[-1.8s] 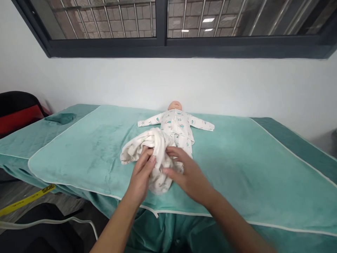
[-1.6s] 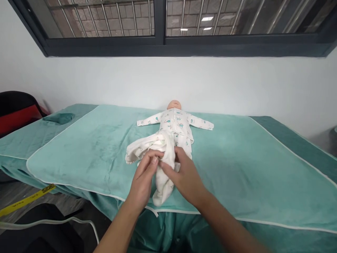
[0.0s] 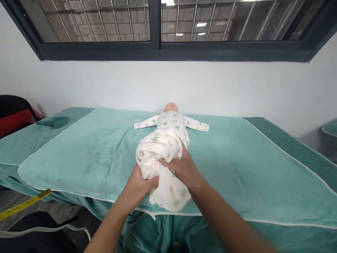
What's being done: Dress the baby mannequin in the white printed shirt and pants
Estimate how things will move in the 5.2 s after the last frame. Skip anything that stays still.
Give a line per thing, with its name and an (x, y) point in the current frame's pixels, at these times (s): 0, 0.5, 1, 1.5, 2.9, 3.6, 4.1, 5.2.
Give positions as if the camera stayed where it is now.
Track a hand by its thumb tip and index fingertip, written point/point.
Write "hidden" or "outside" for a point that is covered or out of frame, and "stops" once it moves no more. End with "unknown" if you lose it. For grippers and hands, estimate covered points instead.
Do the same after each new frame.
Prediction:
cream printed baby shirt: (164, 172) (140, 156) (220, 130) (252, 132) (222, 138) stops
cream printed baby pants: (150, 151) (126, 141) hidden hidden hidden hidden hidden hidden
white shirt with teal print: (172, 122) (172, 122) (172, 122) (172, 122) (170, 114) (170, 113) (170, 111) (168, 110)
left hand: (163, 175)/(153, 152) (140, 160)/(132, 147) (133, 174)/(131, 165) (143, 176)/(145, 171) (167, 115)/(173, 109) (167, 114)/(172, 109) (170, 117)/(174, 116) (167, 118)/(173, 116)
right hand: (159, 157)/(161, 138) (140, 178)/(144, 147) (216, 139)/(222, 127) (250, 139)/(261, 129) (175, 112)/(174, 111) (174, 111)/(173, 113) (180, 112)/(180, 114) (173, 116)/(174, 118)

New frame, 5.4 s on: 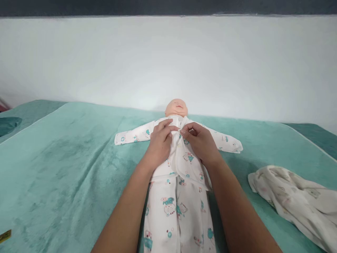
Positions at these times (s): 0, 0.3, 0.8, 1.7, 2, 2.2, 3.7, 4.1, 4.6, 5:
left hand: (169, 136)/(181, 133) (168, 137)/(179, 133) (177, 148)/(183, 148) (177, 146)/(182, 149) (177, 146)/(184, 149) (176, 147)/(182, 150) (158, 136)/(156, 134) (145, 140)/(140, 132) (130, 145)/(122, 135) (119, 152)/(108, 138)
right hand: (182, 132)/(184, 135) (183, 133)/(184, 136) (189, 141)/(196, 143) (188, 156)/(193, 162) (188, 153)/(186, 156) (186, 150)/(185, 154) (196, 142)/(197, 142) (191, 143)/(190, 143) (213, 135)/(214, 143) (234, 149)/(235, 148)

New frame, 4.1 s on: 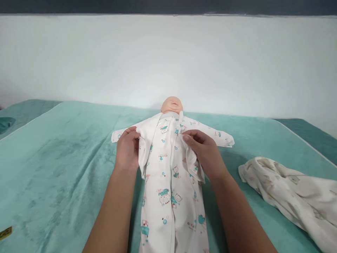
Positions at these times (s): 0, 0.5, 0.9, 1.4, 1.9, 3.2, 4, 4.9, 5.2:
white shirt with teal print: (172, 141) (170, 139) (173, 141) (172, 143) (172, 144) (150, 151) (147, 151) (209, 151) (210, 153)
baby mannequin: (172, 155) (172, 155) (172, 155) (172, 155) (172, 155) (176, 147) (174, 146) (182, 150) (179, 150)
left hand: (141, 136)/(136, 129) (127, 141)/(119, 132) (116, 148)/(105, 136) (123, 137)/(120, 126) (148, 129)/(149, 121) (137, 126)/(141, 126) (135, 131)/(136, 120) (202, 131)/(198, 129) (203, 135)/(200, 132)
right hand: (184, 137)/(183, 138) (205, 130)/(206, 137) (225, 143)/(226, 142) (215, 141)/(215, 133) (192, 128)/(185, 120) (150, 126)/(148, 124) (156, 121)/(152, 119) (209, 132)/(200, 124) (207, 129)/(203, 124)

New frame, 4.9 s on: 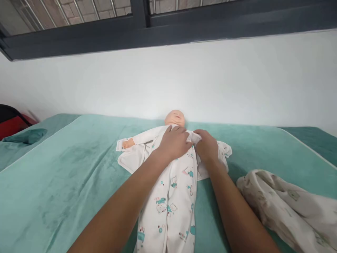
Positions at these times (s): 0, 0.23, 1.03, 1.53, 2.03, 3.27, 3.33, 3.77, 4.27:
white shirt with teal print: (203, 160) (204, 162) (196, 159) (191, 166) stops
white pants with teal print: (170, 197) (170, 197) (170, 197) (162, 192) (162, 200) (161, 222) (162, 224) (160, 230) (165, 233)
baby mannequin: (173, 158) (173, 158) (156, 158) stops
left hand: (191, 141)/(189, 139) (195, 144)/(194, 141) (171, 131)/(176, 128) (162, 131)/(161, 128) (156, 142)/(150, 149) (138, 208)/(132, 208) (134, 205)/(133, 206) outside/(142, 221) outside/(147, 231)
right hand: (201, 142)/(194, 134) (200, 138)/(197, 133) (212, 138)/(212, 132) (180, 137)/(179, 133) (171, 143)/(180, 146) (174, 207)/(185, 214) (176, 208)/(185, 216) outside/(171, 228) outside/(174, 251)

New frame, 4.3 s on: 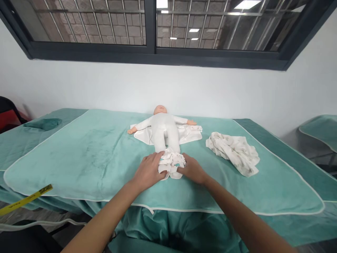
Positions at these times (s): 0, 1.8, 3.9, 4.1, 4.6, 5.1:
white shirt with teal print: (183, 133) (183, 133) (183, 133) (169, 134) (166, 136) (163, 147)
white pants with teal print: (171, 164) (160, 135) (147, 170) stops
baby mannequin: (164, 128) (164, 128) (112, 124) stops
left hand: (164, 173)/(165, 154) (134, 93)/(124, 98) (104, 125)/(101, 125) (118, 140)/(126, 129) (158, 145)/(164, 137) (138, 144)/(137, 145)
right hand: (176, 170)/(178, 163) (169, 100)/(181, 101) (137, 113)/(141, 119) (158, 120)/(163, 124) (172, 134)/(168, 135) (167, 158)/(166, 157)

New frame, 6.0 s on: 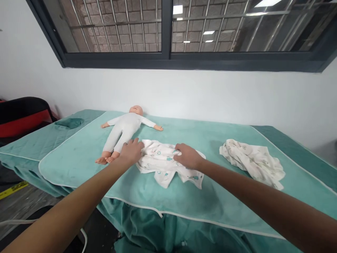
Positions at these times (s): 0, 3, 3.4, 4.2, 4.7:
cream printed baby shirt: (254, 161) (247, 163) (226, 180) (181, 161) (141, 144)
left hand: (140, 151)/(144, 146) (176, 221)/(183, 212) (210, 174)/(208, 170) unknown
right hand: (175, 157)/(174, 153) (233, 171)/(231, 174) (212, 204)/(208, 203) (233, 169)/(233, 154) (213, 167)/(210, 164)

